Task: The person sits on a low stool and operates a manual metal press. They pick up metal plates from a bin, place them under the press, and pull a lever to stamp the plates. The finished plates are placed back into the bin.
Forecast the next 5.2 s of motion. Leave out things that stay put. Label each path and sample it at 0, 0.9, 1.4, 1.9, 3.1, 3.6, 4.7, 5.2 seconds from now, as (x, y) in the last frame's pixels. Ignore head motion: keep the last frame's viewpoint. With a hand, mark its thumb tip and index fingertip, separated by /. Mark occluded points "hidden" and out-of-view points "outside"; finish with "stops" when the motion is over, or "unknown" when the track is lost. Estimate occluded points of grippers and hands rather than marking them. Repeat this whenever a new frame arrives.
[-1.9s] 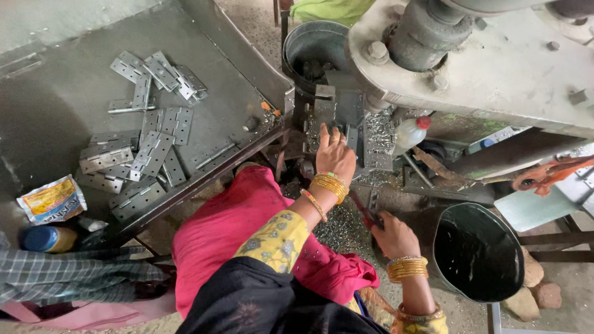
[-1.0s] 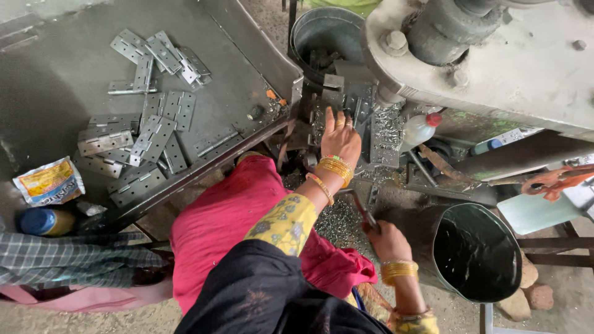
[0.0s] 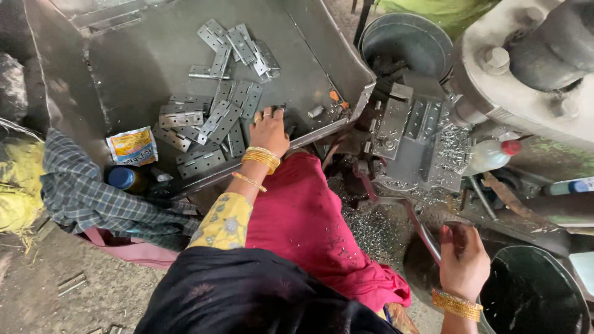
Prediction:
red metal press lever: (423, 234) (417, 225) (403, 239) (411, 234) (425, 237) (420, 220) (401, 240) (400, 233)
steel hinge: (423, 120) (423, 120) (428, 110) (432, 99) hidden hidden hidden hidden
steel hinge: (276, 130) (416, 162) (420, 146) (424, 130) (425, 162) (414, 159) (424, 126) (425, 117)
left hand: (283, 132)/(281, 111) (404, 183)/(401, 177) (406, 170)/(404, 162) (403, 157)/(402, 155) (421, 180)/(425, 169) (399, 184)/(398, 178) (410, 156)/(407, 148) (417, 144)/(419, 130)
right hand: (444, 230)/(452, 230) (420, 239)/(433, 232) (400, 251)/(405, 253) (405, 251)/(412, 257) (445, 227)/(454, 227) (427, 237)/(439, 228) (401, 247)/(408, 253) (398, 247)/(402, 249)

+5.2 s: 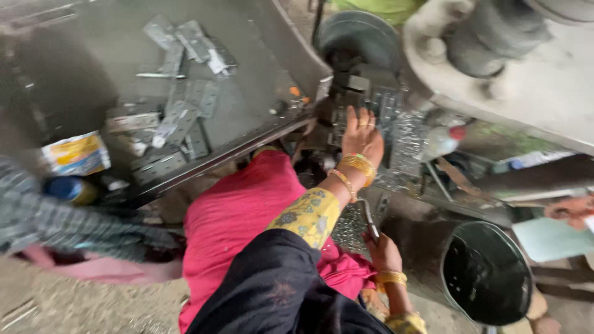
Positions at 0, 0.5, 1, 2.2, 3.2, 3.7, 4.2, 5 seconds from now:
red metal press lever: (369, 223) (386, 219) (386, 219) (377, 223) (371, 229) (377, 222) (373, 227) (384, 215)
steel hinge: (381, 109) (374, 111) (374, 111) (383, 104) (374, 78) hidden hidden hidden
steel hinge: (175, 125) (168, 122) (354, 144) (377, 139) (381, 120) (387, 107) (381, 113) (375, 154)
left hand: (376, 136)/(377, 123) (184, 118)/(178, 116) (342, 131)/(343, 123) (366, 161)/(363, 159) (366, 146)/(365, 143) (368, 132)/(369, 127) (363, 140)/(365, 128) (355, 171)/(358, 164)
right hand: (368, 236)/(373, 237) (418, 212)/(421, 212) (405, 212)/(414, 212) (375, 232)/(384, 240) (370, 240)/(373, 241) (369, 234)/(379, 242) (366, 239)/(375, 238) (380, 229)/(393, 225)

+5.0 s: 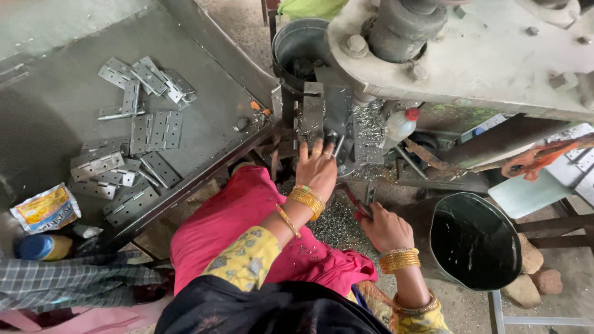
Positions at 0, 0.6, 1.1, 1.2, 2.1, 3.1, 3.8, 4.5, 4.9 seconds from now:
red metal press lever: (357, 203) (353, 217) (351, 212) (350, 214) (366, 204) (366, 204) (366, 204) (355, 200) (354, 211)
steel hinge: (336, 147) (332, 134) (330, 123) (329, 116) (340, 105) (340, 105) (340, 105) hidden hidden
steel hinge: (167, 130) (167, 130) (167, 130) (167, 130) (167, 130) (164, 140) (198, 128) (346, 105) (344, 104)
left hand: (328, 166)/(330, 159) (333, 152)/(332, 147) (325, 146)/(323, 143) (326, 140)/(322, 133) (263, 121)/(259, 115) (153, 149)/(148, 146) (184, 137)/(179, 123) (334, 148)/(327, 138) (329, 145)/(326, 140)
right hand: (362, 217)/(374, 212) (356, 230)/(366, 235) (355, 230)/(365, 233) (351, 230)/(359, 232) (399, 222)/(403, 216) (398, 181)/(378, 165) (440, 215)/(409, 191) (361, 215)/(370, 211) (353, 222)/(363, 227)

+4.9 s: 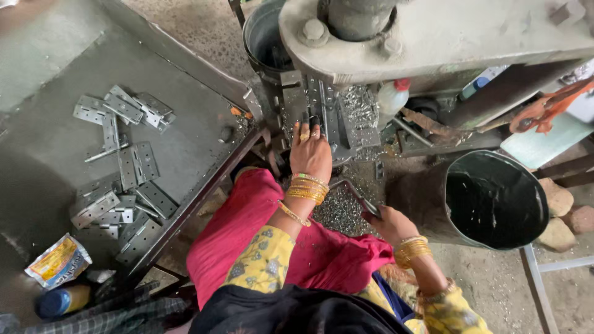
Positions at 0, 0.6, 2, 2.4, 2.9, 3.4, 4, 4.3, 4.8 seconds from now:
red metal press lever: (363, 201) (362, 204) (364, 192) (363, 186) (361, 198) (366, 195) (363, 206) (367, 198) (379, 187)
steel hinge: (322, 104) (320, 98) (329, 135) (326, 119) (324, 124) (327, 115) (323, 102) (325, 97) (327, 95)
left hand: (322, 140)/(319, 135) (323, 125)/(319, 116) (329, 152)/(328, 135) (328, 132)/(320, 120) (327, 140)/(321, 130) (327, 139)/(323, 135) (326, 129)/(322, 117) (326, 131)/(323, 125) (226, 128)/(220, 120)
right hand: (364, 212)/(376, 214) (361, 213)/(372, 217) (377, 209)/(385, 192) (365, 199)/(379, 193) (364, 205)/(373, 206) (375, 210)/(380, 210) (362, 215)/(371, 217) (376, 213)/(380, 210) (403, 190)/(406, 184)

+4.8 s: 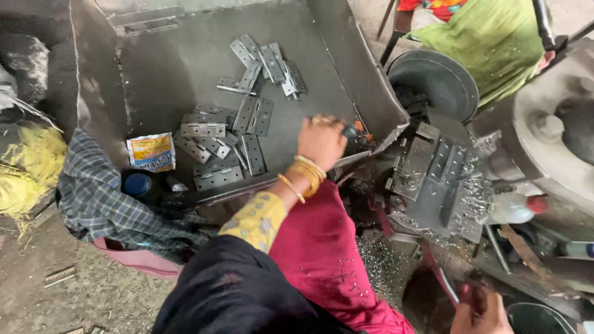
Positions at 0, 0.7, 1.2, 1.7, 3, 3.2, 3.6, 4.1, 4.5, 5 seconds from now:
red metal press lever: (440, 275) (450, 264) (439, 282) (427, 272) (417, 266) (418, 269) (416, 276) stops
steel hinge: (447, 162) (447, 162) (447, 162) (447, 162) (455, 147) (448, 156) (453, 161) (451, 157) (452, 151) hidden
steel hinge: (272, 62) (303, 108) (355, 142) (437, 206) (446, 184) (438, 192) (441, 200) (444, 186) (447, 180) (446, 176)
steel hinge: (245, 49) (296, 87) (314, 112) stops
steel hinge: (292, 80) (316, 126) (328, 137) (348, 157) stops
steel hinge: (250, 76) (317, 97) (338, 126) stops
left hand: (343, 138)/(341, 128) (309, 127)/(307, 113) (337, 152)/(341, 139) (418, 225)/(414, 215) (428, 209)/(422, 195) (423, 215)/(413, 207) (425, 214)/(421, 201) (427, 211)/(419, 203) (424, 197)/(420, 192) (423, 195)/(420, 186)
right hand: (466, 295)/(471, 291) (478, 272)/(484, 278) (439, 294)/(459, 286) (428, 294)/(440, 293) (413, 284)/(416, 288) (417, 286)/(424, 292) (419, 290)/(426, 297) (413, 292)/(420, 302) (413, 293)/(419, 300) (412, 292)/(414, 296)

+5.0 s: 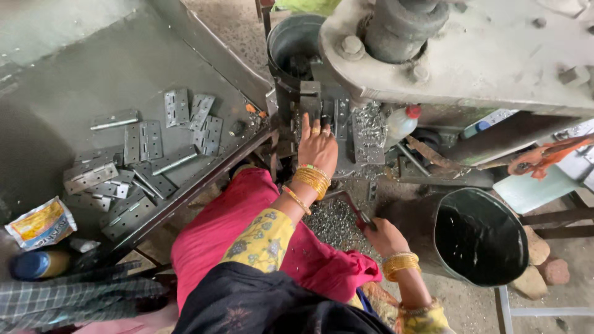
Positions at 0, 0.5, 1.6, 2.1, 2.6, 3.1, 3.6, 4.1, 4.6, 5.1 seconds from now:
red metal press lever: (360, 213) (357, 215) (366, 202) (360, 218) (357, 217) (357, 213) (355, 220) (356, 223) (377, 211) (377, 211)
steel hinge: (335, 118) (337, 103) (333, 146) (334, 135) (333, 124) (333, 110) (336, 108) (340, 106) (338, 112) (338, 112)
left hand: (327, 142)/(325, 135) (333, 129)/(332, 124) (331, 163)/(328, 157) (335, 150)/(330, 145) (331, 144)/(328, 143) (332, 137)/(328, 133) (329, 141)/(327, 131) (335, 133)/(330, 126) (216, 132)/(207, 122) (210, 118)/(199, 114)
right hand: (362, 228)/(366, 231) (359, 224)/(368, 227) (383, 205)/(390, 199) (363, 228)/(368, 227) (357, 228)/(367, 232) (359, 226)/(368, 226) (352, 229)/(359, 232) (352, 234)/(359, 232) (401, 219)/(407, 209) (420, 211)/(420, 211)

